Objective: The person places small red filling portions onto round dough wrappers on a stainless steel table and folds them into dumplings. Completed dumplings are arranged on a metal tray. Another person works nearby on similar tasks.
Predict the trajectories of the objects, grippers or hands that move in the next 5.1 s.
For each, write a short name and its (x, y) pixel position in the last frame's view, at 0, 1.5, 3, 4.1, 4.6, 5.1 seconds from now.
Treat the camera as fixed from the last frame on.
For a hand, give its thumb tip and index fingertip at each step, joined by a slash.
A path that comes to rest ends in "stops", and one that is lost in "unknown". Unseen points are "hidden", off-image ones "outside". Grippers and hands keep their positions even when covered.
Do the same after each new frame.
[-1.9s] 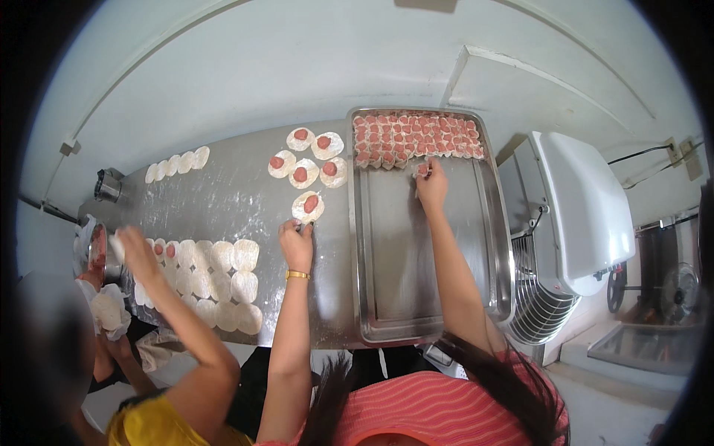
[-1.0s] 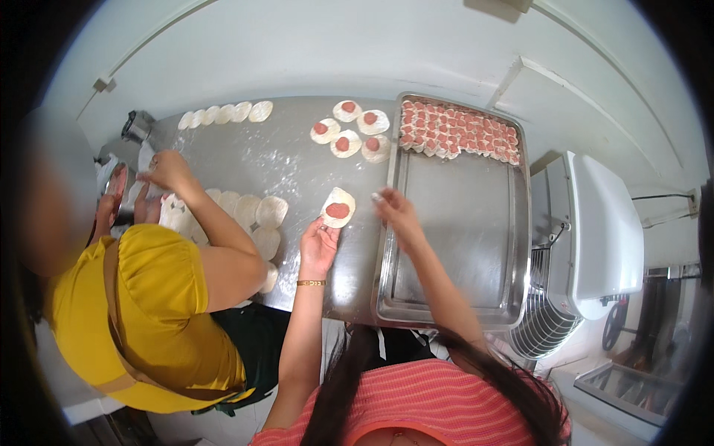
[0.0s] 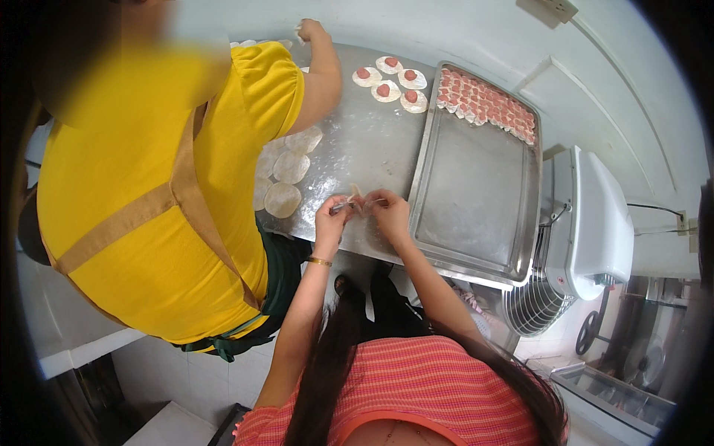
dough wrapper with red filling: (356, 202) (368, 213) (435, 170) (496, 134) hidden hidden
dough wrapper with red filling: (385, 91) (385, 91) (385, 91) (380, 127) (359, 184) (348, 205)
left hand: (348, 206)/(347, 199) (367, 217)/(362, 205) (351, 154)/(349, 148) (360, 130)/(364, 127) (342, 189)/(346, 178) (342, 210)/(340, 199)
right hand: (371, 203)/(369, 193) (379, 209)/(375, 201) (431, 175)/(432, 161) (483, 136)/(495, 131) (374, 183)/(370, 182) (359, 210)/(359, 200)

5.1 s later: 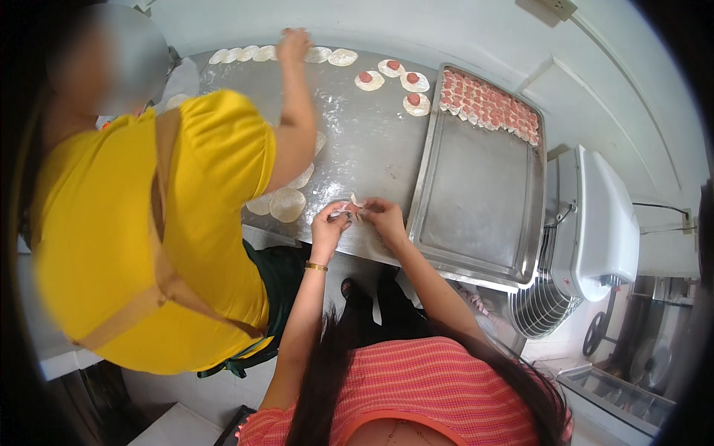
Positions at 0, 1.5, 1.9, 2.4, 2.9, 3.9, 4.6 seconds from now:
dough wrapper with red filling: (353, 209) (374, 208) (373, 207) (373, 207) (367, 206) (500, 137) hidden
dough wrapper with red filling: (368, 79) (368, 79) (368, 79) (368, 79) (368, 79) (369, 78) (392, 147)
left hand: (346, 214)/(345, 203) (375, 217)/(371, 204) (376, 213)/(369, 203) (374, 214)/(369, 207) (367, 210)/(367, 204) (350, 91)/(346, 93) (359, 156)/(365, 149)
right hand: (364, 214)/(363, 204) (381, 208)/(379, 203) (383, 208)/(378, 201) (386, 207)/(379, 199) (378, 207)/(375, 201) (495, 141)/(504, 133) (453, 147)/(459, 138)

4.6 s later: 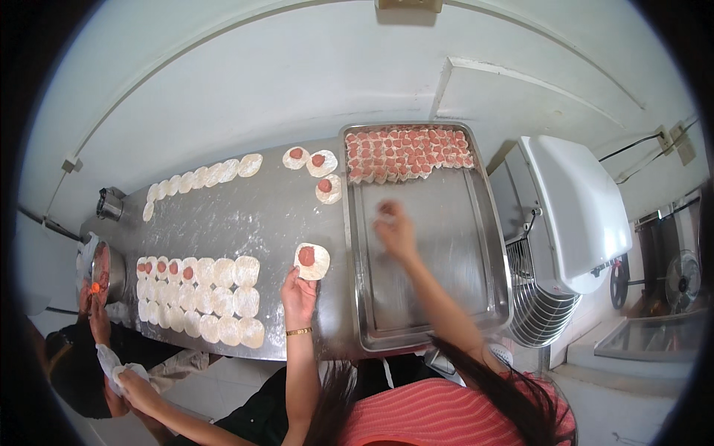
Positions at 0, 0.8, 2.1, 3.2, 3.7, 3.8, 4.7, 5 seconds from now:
dough wrapper with red filling: (310, 260) (302, 326) (294, 332) (305, 333) (305, 333) (304, 334) (379, 262) (451, 183)
left hand: (293, 268)/(298, 256) (302, 313)/(304, 305) (306, 320)/(299, 317) (326, 322)/(315, 313) (325, 321)/(314, 315) (324, 322)/(314, 316) (308, 273)/(305, 267) (315, 214)/(306, 212)
right hand: (380, 220)/(383, 207) (324, 308)/(321, 303) (318, 313)/(316, 304) (327, 310)/(317, 306) (327, 314)/(320, 309) (328, 313)/(320, 309) (379, 259)/(381, 246) (446, 188)/(454, 179)

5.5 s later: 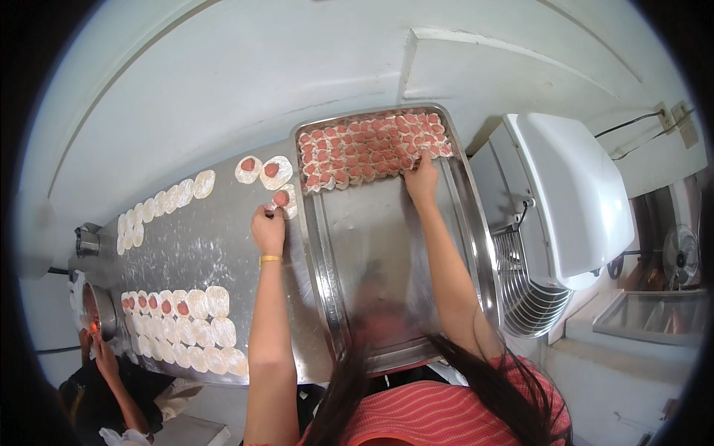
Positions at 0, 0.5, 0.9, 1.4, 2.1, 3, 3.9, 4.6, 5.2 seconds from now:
dough wrapper with red filling: (284, 201) (274, 271) (270, 341) (284, 352) (282, 354) (298, 357) (296, 357) (328, 330) (421, 160)
dough wrapper with red filling: (274, 172) (274, 172) (274, 172) (274, 172) (274, 172) (274, 172) (274, 172) (274, 172) (296, 296)
left hand: (277, 210)/(272, 209) (264, 271)/(268, 254) (267, 339)/(262, 322) (288, 345)/(282, 335) (292, 350)/(279, 341) (310, 347)/(297, 338) (309, 344)/(300, 337) (292, 327)/(284, 321) (295, 315)/(290, 314)
right hand: (408, 169)/(417, 156) (353, 224)/(358, 207) (291, 312)/(290, 311) (304, 338)/(298, 327) (304, 341)/(299, 329) (314, 337)/(312, 335) (313, 339)/(305, 335) (330, 315)/(326, 304) (420, 165)/(426, 155)

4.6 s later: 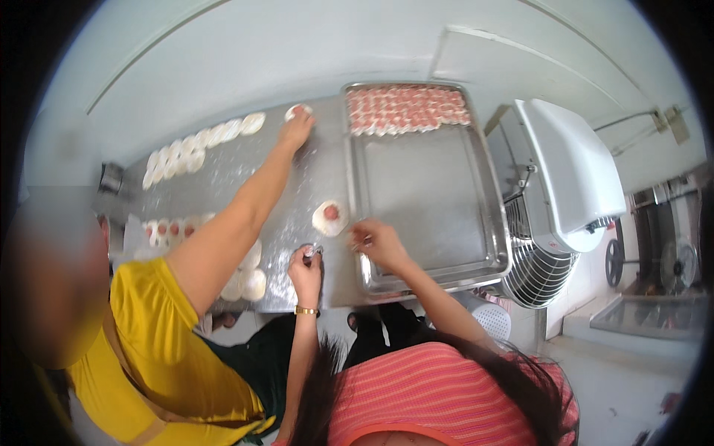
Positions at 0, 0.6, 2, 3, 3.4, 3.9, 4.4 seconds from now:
dough wrapper with red filling: (361, 239) (445, 128) hidden hidden hidden hidden hidden
dough wrapper with red filling: (329, 216) (331, 220) (323, 235) (315, 272) (307, 271) (317, 271) (322, 278)
left hand: (317, 255)/(310, 249) (323, 243)/(317, 242) (310, 241)/(315, 232) (316, 276)/(310, 264) (309, 272)/(302, 266) (320, 277)/(314, 273) (333, 281)/(324, 273)
right hand: (360, 238)/(357, 227) (445, 133)/(450, 125) (338, 221)/(336, 217) (332, 263)/(323, 255) (322, 269)/(315, 254) (332, 270)/(316, 253) (335, 270)/(328, 266)

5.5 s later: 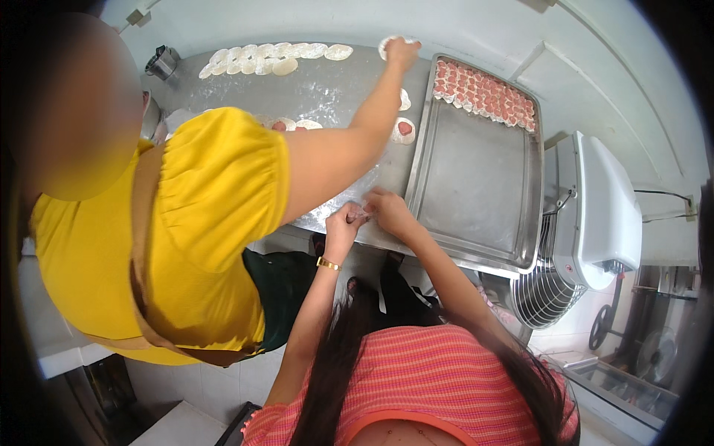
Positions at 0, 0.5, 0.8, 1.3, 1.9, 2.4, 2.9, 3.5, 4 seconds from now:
dough wrapper with red filling: (361, 213) (436, 183) (522, 152) (513, 131) hidden hidden hidden hidden hidden
dough wrapper with red filling: (403, 130) (403, 130) (403, 130) (401, 140) (398, 159) (357, 208) (349, 216) stops
left hand: (361, 220)/(358, 210) (367, 199)/(365, 191) (378, 156)/(368, 152) (379, 164)/(374, 163) (366, 171)/(372, 165) (343, 216)/(342, 202) (336, 222)/(332, 209) (339, 221)/(335, 212) (345, 225)/(340, 220)
right hand: (377, 209)/(365, 199) (433, 188)/(433, 173) (522, 155)/(525, 147) (510, 134)/(520, 125) (492, 139)/(503, 130) (368, 198)/(365, 199) (368, 214)/(369, 207) (360, 213)/(360, 203) (364, 222)/(362, 209)

